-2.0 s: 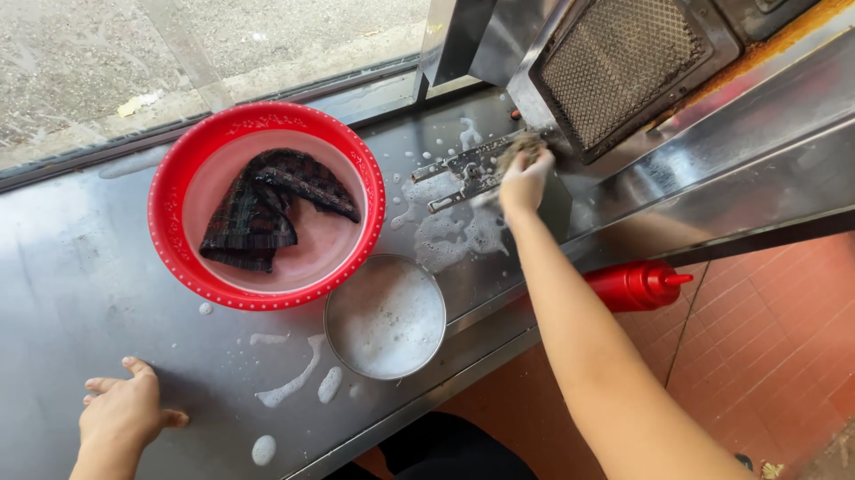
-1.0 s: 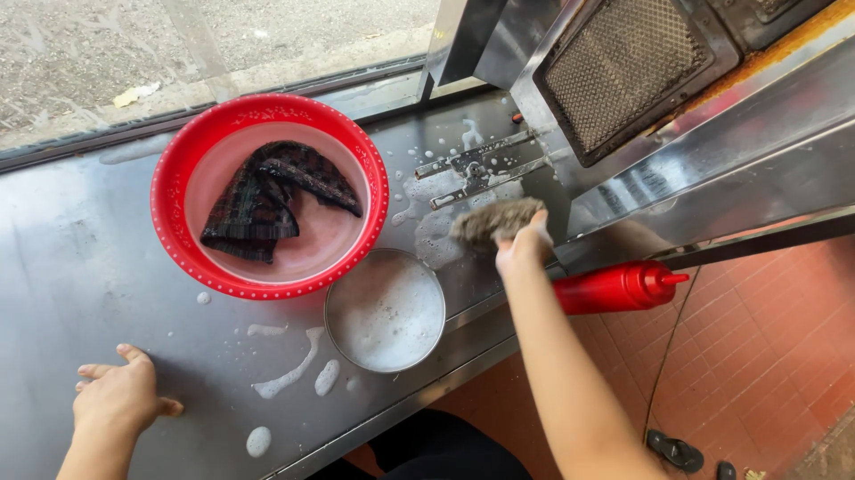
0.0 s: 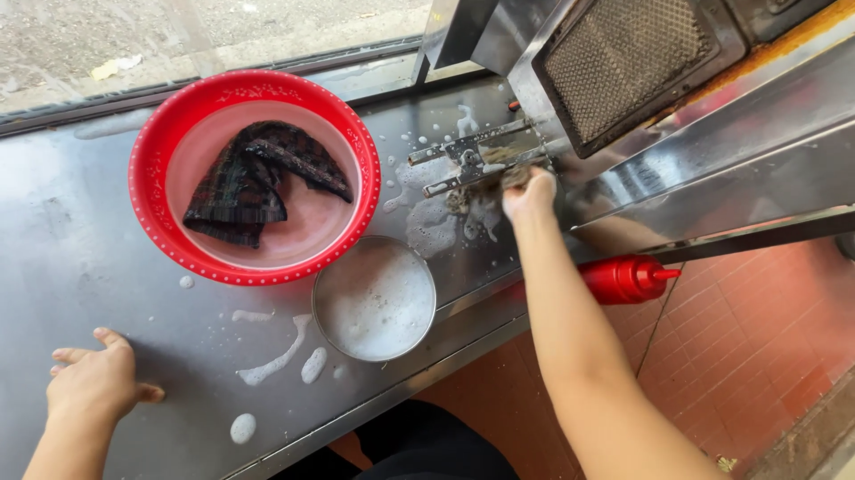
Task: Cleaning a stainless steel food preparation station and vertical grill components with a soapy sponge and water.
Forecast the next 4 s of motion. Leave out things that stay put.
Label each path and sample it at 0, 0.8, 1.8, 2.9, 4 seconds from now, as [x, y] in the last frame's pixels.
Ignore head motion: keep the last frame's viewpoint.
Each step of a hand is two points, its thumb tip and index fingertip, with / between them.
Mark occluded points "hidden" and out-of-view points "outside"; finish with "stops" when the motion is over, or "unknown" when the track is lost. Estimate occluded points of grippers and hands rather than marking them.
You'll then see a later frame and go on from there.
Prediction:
grey-brown scrubbing sponge: [489, 181] [487, 174] [492, 172] [478, 172] [426, 200]
right hand: [523, 167]/[515, 159] [518, 168]/[507, 162] [526, 162]/[514, 150] [515, 158]/[504, 149] [451, 192]/[439, 185]

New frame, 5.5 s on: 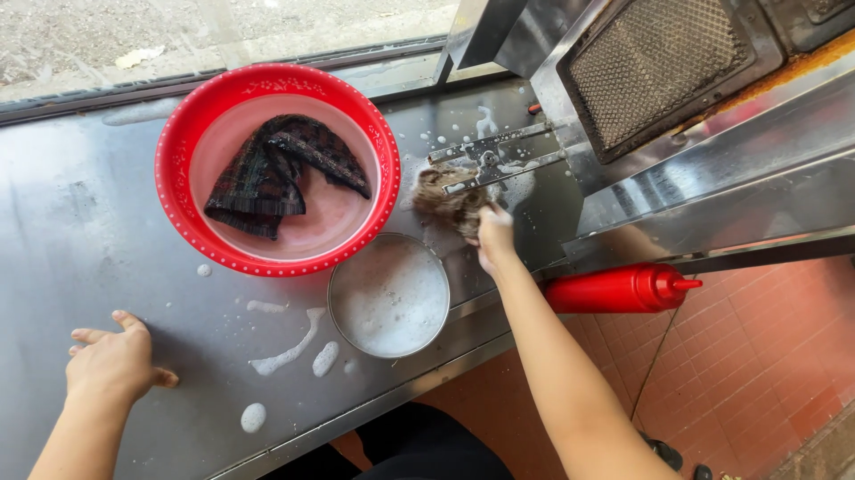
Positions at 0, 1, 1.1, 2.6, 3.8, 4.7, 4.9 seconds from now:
grey-brown scrubbing sponge: [450, 200] [501, 193] [524, 192] [459, 209] [359, 308] [409, 317] [409, 316]
left hand: [172, 383]/[112, 309] [170, 388]/[110, 313] [168, 388]/[109, 312] [169, 390]/[106, 319] [159, 405]/[102, 332] stops
right hand: [481, 208]/[474, 197] [547, 176]/[536, 172] [559, 167]/[546, 165] [445, 209]/[439, 189] [368, 315]/[383, 275] [427, 271]/[392, 285] [428, 285]/[393, 269]

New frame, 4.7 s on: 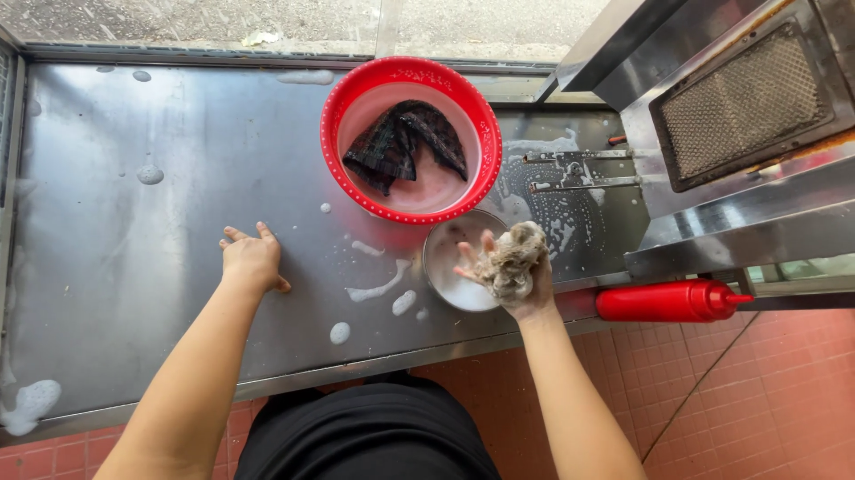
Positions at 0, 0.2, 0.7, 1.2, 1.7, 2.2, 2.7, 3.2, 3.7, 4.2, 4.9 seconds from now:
grey-brown scrubbing sponge: [514, 261] [515, 260] [499, 261] [449, 237] [278, 228] [305, 186] [293, 78] [111, 62] [259, 68] [239, 81] [245, 149]
left hand: [284, 293]/[256, 222] [287, 292]/[260, 222] [288, 288]/[261, 221] [225, 292]/[183, 265] [127, 311]/[82, 299] [126, 275]/[79, 251] [110, 270]/[62, 247] [116, 276]/[70, 255] [104, 270]/[61, 250] stops
right hand: [537, 228]/[509, 231] [539, 237]/[511, 219] [503, 235]/[499, 236] [471, 217]/[442, 217] [273, 231]/[283, 197] [274, 194]/[281, 161] [249, 67]/[286, 48] [93, 85]/[96, 55] [229, 81]/[232, 51] [225, 108]/[228, 88] [224, 166]/[231, 137]

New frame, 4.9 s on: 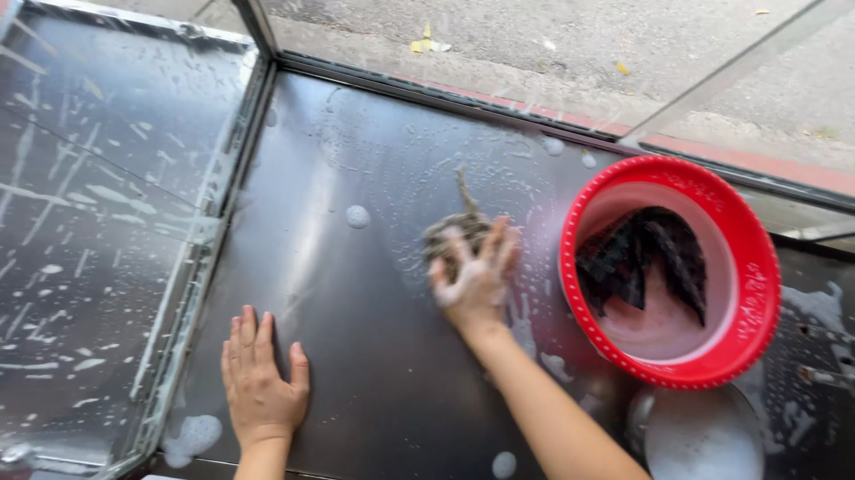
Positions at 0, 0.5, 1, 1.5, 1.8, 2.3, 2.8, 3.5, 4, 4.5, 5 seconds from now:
grey-brown scrubbing sponge: [461, 243] [341, 102] [295, 191] [303, 182] [292, 119] [275, 160] [325, 171] [403, 185] [477, 190] [497, 203] [432, 116]
left hand: [294, 346]/[263, 313] [302, 340]/[269, 306] [297, 338]/[265, 302] [297, 337]/[264, 302] [300, 335]/[266, 302] [301, 333]/[267, 299] [299, 335]/[265, 300] [295, 330]/[264, 297] stops
right hand: [436, 256]/[450, 225] [328, 111]/[343, 78] [306, 206]/[290, 188] [314, 187]/[296, 161] [288, 144]/[277, 124] [263, 177]/[259, 149] [329, 192]/[318, 174] [405, 207]/[403, 184] [468, 206]/[474, 187] [488, 219]/[498, 199] [428, 137]/[441, 123]

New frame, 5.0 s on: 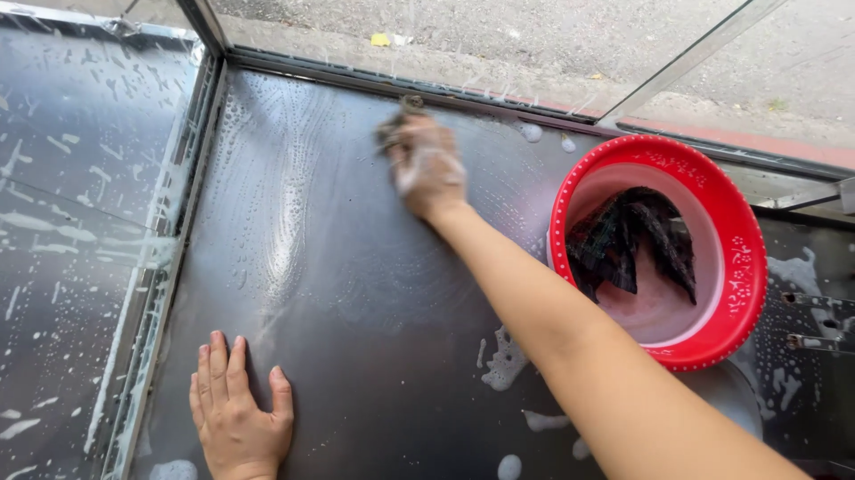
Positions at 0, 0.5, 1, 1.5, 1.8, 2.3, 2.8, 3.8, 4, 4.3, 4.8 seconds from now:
grey-brown scrubbing sponge: [405, 128] [503, 129] [346, 101] [241, 179] [424, 184] [272, 197] [511, 294] [489, 384] [534, 410] stops
red plastic basin with dark cloth: [657, 252] [657, 252] [657, 252] [657, 252] [657, 252] [657, 252] [657, 252] [657, 252] [657, 252] [671, 275] [635, 264]
left hand: [274, 372]/[237, 341] [276, 367]/[237, 336] [282, 366]/[244, 334] [278, 368]/[238, 336] [276, 372]/[235, 339] [279, 372]/[238, 338] [275, 380]/[235, 346] [352, 398]/[334, 365] [536, 377]/[525, 344] [620, 325]/[616, 326] [586, 324]/[583, 325]
right hand: [402, 151]/[414, 135] [478, 118]/[514, 118] [318, 113]/[339, 86] [236, 207]/[227, 178] [407, 206]/[410, 182] [274, 242]/[261, 211] [497, 321]/[508, 290] [482, 422]/[495, 375] [574, 471]/[567, 442] outside outside

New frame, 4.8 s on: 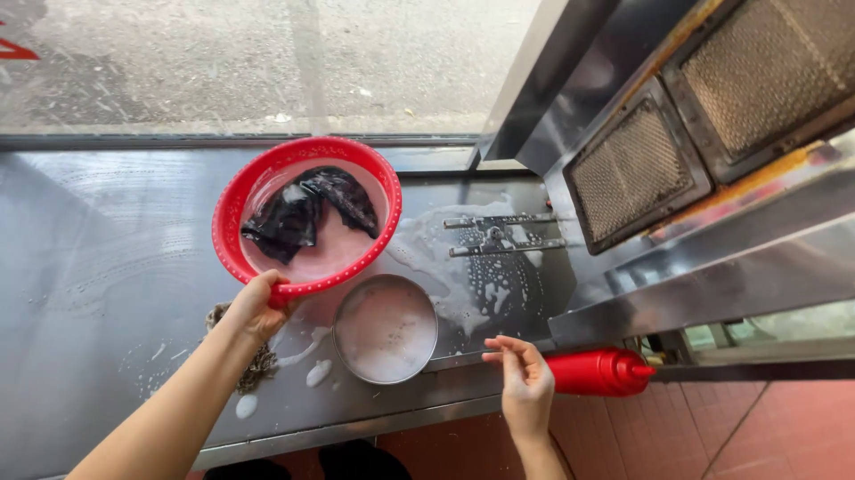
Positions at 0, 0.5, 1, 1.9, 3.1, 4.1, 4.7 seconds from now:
red plastic basin with dark cloth: [307, 217] [132, 338] outside outside hidden hidden outside
left hand: [284, 276]/[288, 279] [137, 437]/[145, 433] outside outside unknown
right hand: [508, 349]/[497, 341] [348, 330]/[336, 327] outside outside outside outside outside

